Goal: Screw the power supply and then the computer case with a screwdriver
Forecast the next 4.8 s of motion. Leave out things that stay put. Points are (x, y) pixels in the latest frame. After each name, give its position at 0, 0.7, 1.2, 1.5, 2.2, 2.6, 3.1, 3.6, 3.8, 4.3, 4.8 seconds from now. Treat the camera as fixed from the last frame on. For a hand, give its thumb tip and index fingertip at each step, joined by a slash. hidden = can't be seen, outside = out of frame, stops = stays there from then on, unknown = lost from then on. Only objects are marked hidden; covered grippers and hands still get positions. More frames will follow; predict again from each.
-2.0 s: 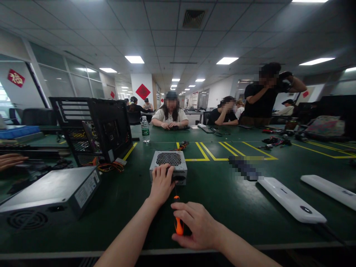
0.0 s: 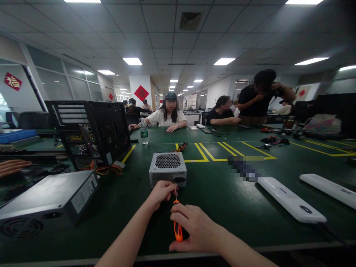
orange and black screwdriver: (177, 220) (174, 221) (175, 219) (179, 218) (181, 218) (180, 219) (182, 217) (181, 217) (182, 216) (183, 218) (185, 214)
left hand: (178, 184)/(178, 191) (177, 184)/(178, 191) (177, 182)/(178, 189) (174, 180)/(178, 187) (174, 181)/(177, 185) (175, 180)/(177, 183) stops
right hand: (171, 254)/(172, 221) (181, 220)/(179, 202) (173, 255)/(170, 226) (180, 240)/(172, 227) (182, 243)/(176, 233) (177, 244)/(175, 230) (178, 237)/(177, 229) (180, 234)/(174, 225) (181, 229)/(177, 223) (182, 226)/(177, 221) (182, 219)/(180, 211)

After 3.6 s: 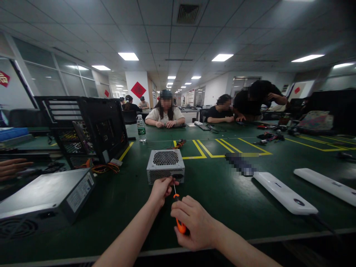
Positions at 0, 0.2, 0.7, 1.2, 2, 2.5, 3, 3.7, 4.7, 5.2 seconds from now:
left hand: (172, 176)/(174, 180) (172, 178)/(174, 181) (172, 181)/(175, 177) (172, 180)/(174, 178) (173, 179)/(176, 182) (173, 178)/(173, 182) (177, 182)/(176, 186) (176, 181)/(176, 184) (176, 182)/(177, 183) (162, 173)/(162, 168)
right hand: (178, 230)/(173, 221) (179, 225)/(175, 219) (180, 222)/(175, 217) (180, 215)/(178, 207) (181, 221)/(180, 216) (180, 216)/(178, 206) (181, 219)/(181, 216) (177, 217)/(177, 206) (180, 217)/(180, 215) (182, 216)/(179, 212)

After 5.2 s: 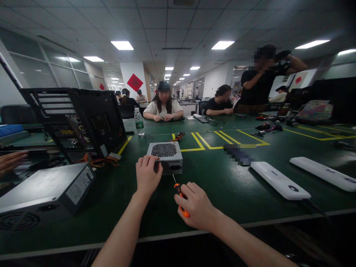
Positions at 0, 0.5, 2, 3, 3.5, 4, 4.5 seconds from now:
orange and black screwdriver: (181, 199) (184, 195) (183, 194) (182, 190) (194, 181) (181, 186) (185, 194)
left hand: (161, 165)/(161, 160) (160, 164)/(157, 154) (173, 169)/(165, 155) stops
right hand: (181, 205)/(177, 201) (183, 199)/(179, 195) (180, 197)/(178, 189) (185, 200)/(179, 196) (199, 176)/(193, 180) (184, 196)/(179, 195) (182, 197)/(182, 185)

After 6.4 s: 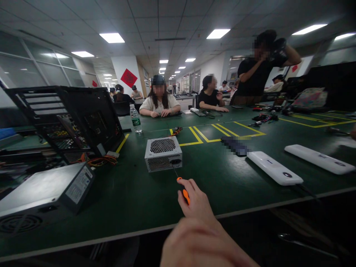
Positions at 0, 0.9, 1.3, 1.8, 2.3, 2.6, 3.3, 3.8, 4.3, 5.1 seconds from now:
orange and black screwdriver: (184, 191) (194, 184) (226, 175) (198, 186) (189, 193) (188, 193) (182, 191) stops
left hand: (184, 213)/(192, 195) (172, 163)/(175, 165) (171, 163)/(174, 165) (170, 164)/(174, 165) (170, 164)/(174, 165) (170, 164)/(174, 165) (171, 166)/(174, 166) (171, 166)/(174, 166) (171, 164)/(174, 166) (171, 163)/(173, 164)
right hand: (183, 192)/(178, 182) (195, 186)/(194, 180) (227, 176)/(229, 170) (198, 183)/(196, 181) (189, 188)/(185, 187) (188, 189)/(184, 188) (182, 187)/(178, 188) (180, 187)/(178, 188) unknown

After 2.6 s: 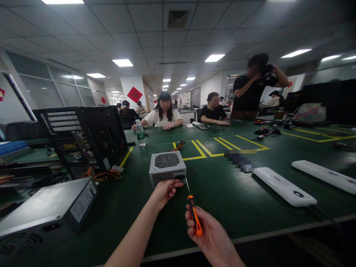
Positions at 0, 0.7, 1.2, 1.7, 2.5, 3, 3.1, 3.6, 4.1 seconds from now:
orange and black screwdriver: (194, 214) (188, 211) (187, 211) stops
right hand: (194, 208)/(190, 207) (188, 206)/(184, 207) (187, 206)/(184, 207) unknown

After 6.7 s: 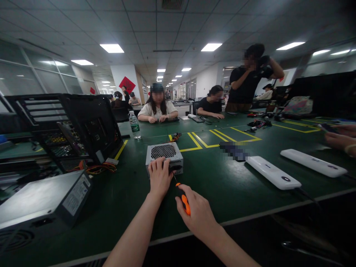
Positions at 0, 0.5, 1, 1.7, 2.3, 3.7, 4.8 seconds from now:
left hand: (172, 171)/(170, 160) (172, 173)/(172, 175) (173, 168)/(175, 172) stops
right hand: (179, 199)/(178, 189) (186, 201)/(180, 195) (186, 202)/(180, 194) (186, 201)/(181, 193) (184, 199)/(181, 189) (185, 200)/(182, 192) (187, 201)/(184, 194)

